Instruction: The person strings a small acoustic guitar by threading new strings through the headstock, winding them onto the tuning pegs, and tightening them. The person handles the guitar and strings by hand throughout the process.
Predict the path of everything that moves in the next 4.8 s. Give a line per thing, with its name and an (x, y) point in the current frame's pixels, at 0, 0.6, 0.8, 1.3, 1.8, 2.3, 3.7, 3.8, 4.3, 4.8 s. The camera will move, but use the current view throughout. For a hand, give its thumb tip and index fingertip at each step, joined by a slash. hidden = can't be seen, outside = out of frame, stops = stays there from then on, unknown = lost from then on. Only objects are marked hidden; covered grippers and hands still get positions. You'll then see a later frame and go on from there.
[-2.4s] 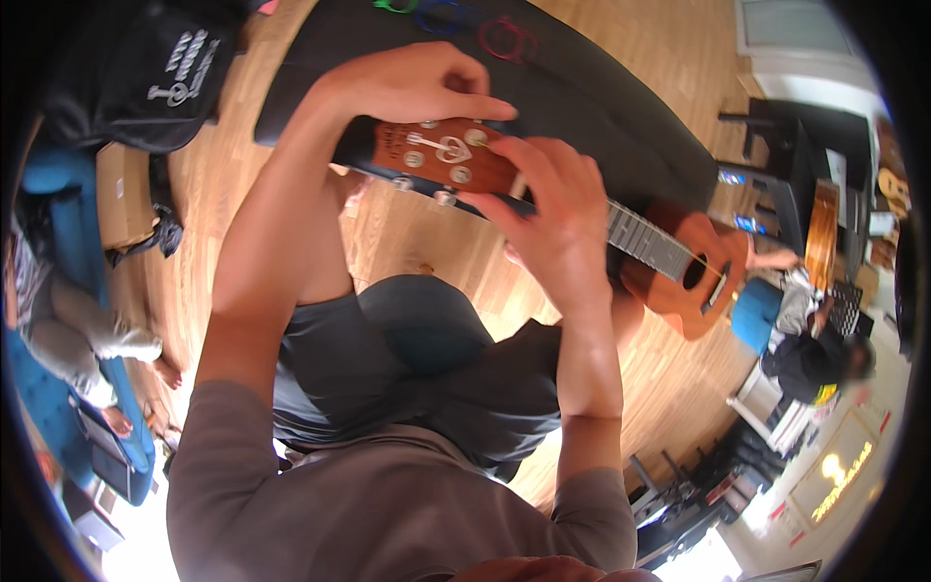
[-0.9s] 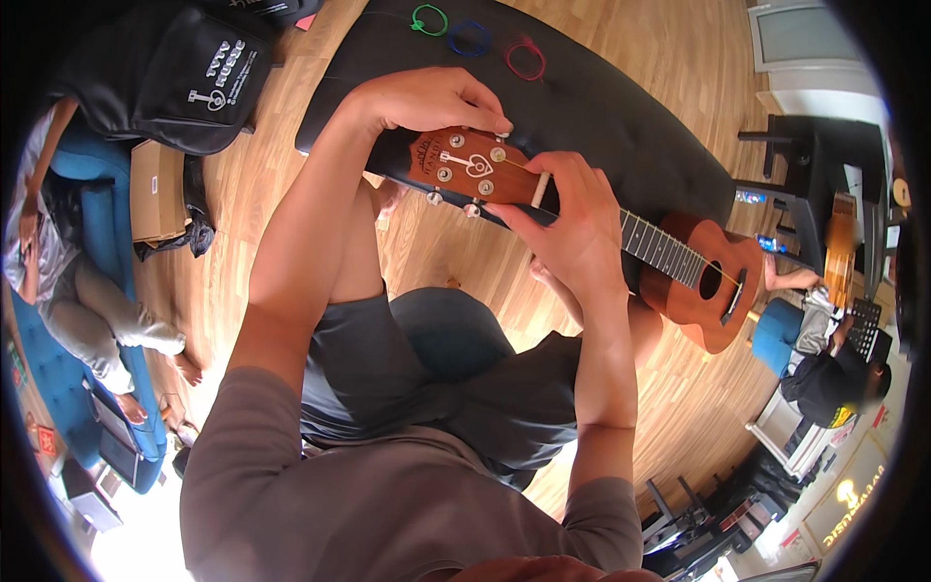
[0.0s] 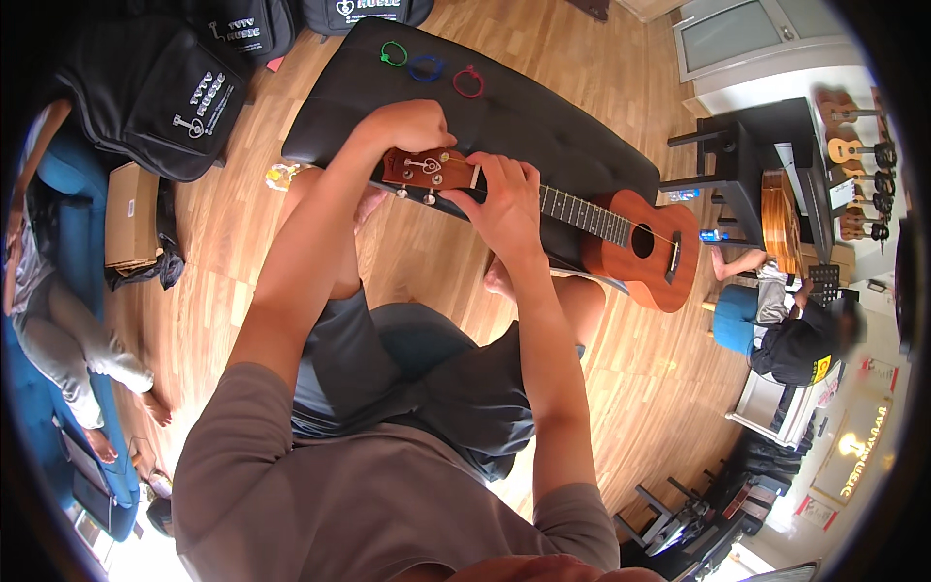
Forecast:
small brown wooden guitar (ukulele): (588, 217) (588, 214) (588, 214) (587, 205) (583, 199) (578, 195) stops
left hand: (453, 142)/(434, 143) (457, 133)/(439, 141) (457, 130)/(448, 143) (451, 106)/(444, 132) (453, 101)/(458, 112) (460, 92)/(458, 103) (462, 85)/(474, 100) (461, 86)/(473, 100) (464, 85)/(472, 103) (452, 86)/(464, 95)
right hand: (451, 192)/(473, 161) (503, 183)/(479, 187) (524, 180)/(498, 176) (522, 177)/(505, 162) (493, 135)/(476, 125) (461, 114)/(454, 106) (487, 111)/(472, 108) (488, 111)/(472, 110) (496, 113)/(465, 106) (477, 106)/(465, 105)

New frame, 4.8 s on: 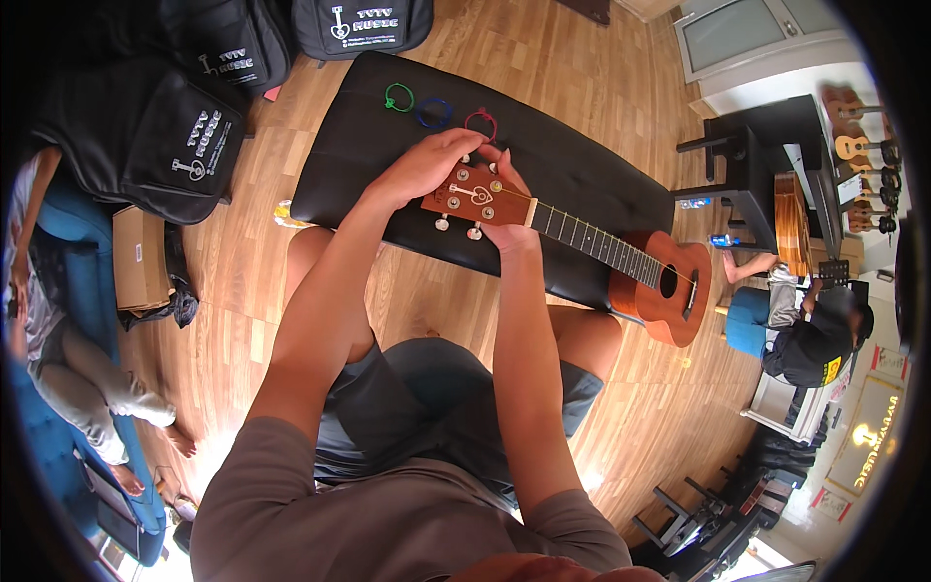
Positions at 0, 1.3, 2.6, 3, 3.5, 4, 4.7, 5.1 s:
left hand: (475, 137)/(487, 142) (493, 141)/(493, 146) (497, 154)/(483, 149) (496, 173)/(486, 147) (494, 186)/(485, 144) (496, 140)/(484, 147) (491, 133)/(480, 143) (480, 120)/(481, 142)
right hand: (502, 155)/(489, 155) (513, 165)/(485, 159) (504, 153)/(479, 147) (504, 159)/(490, 161) (502, 194)/(486, 188) (515, 212)/(528, 188) (512, 212)/(497, 208) (510, 147)/(496, 149)

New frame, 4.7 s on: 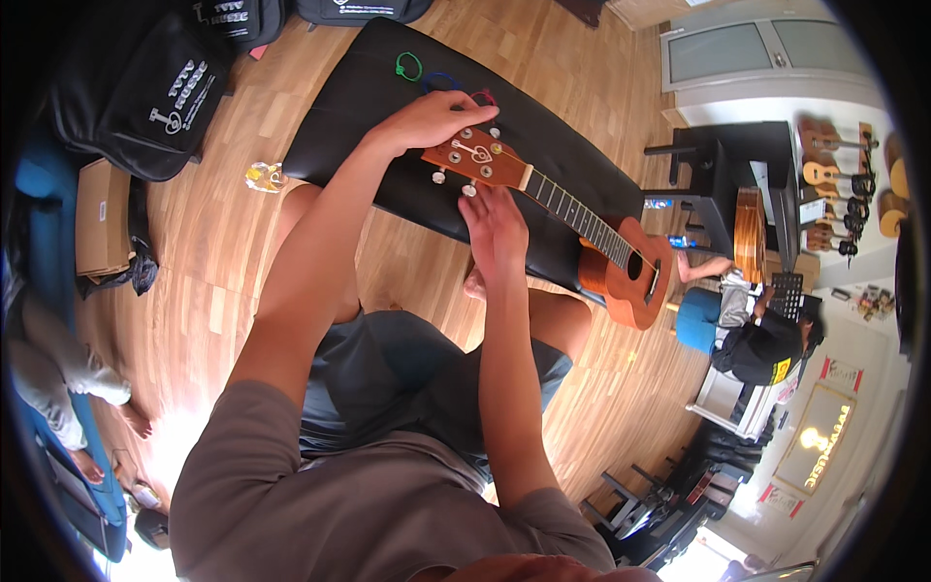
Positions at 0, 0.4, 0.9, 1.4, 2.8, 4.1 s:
right hand: (501, 186)/(487, 182) (505, 127)/(494, 127) (505, 123)/(487, 127) (502, 128)/(491, 124) (486, 134)/(477, 134) (497, 133)/(477, 131)

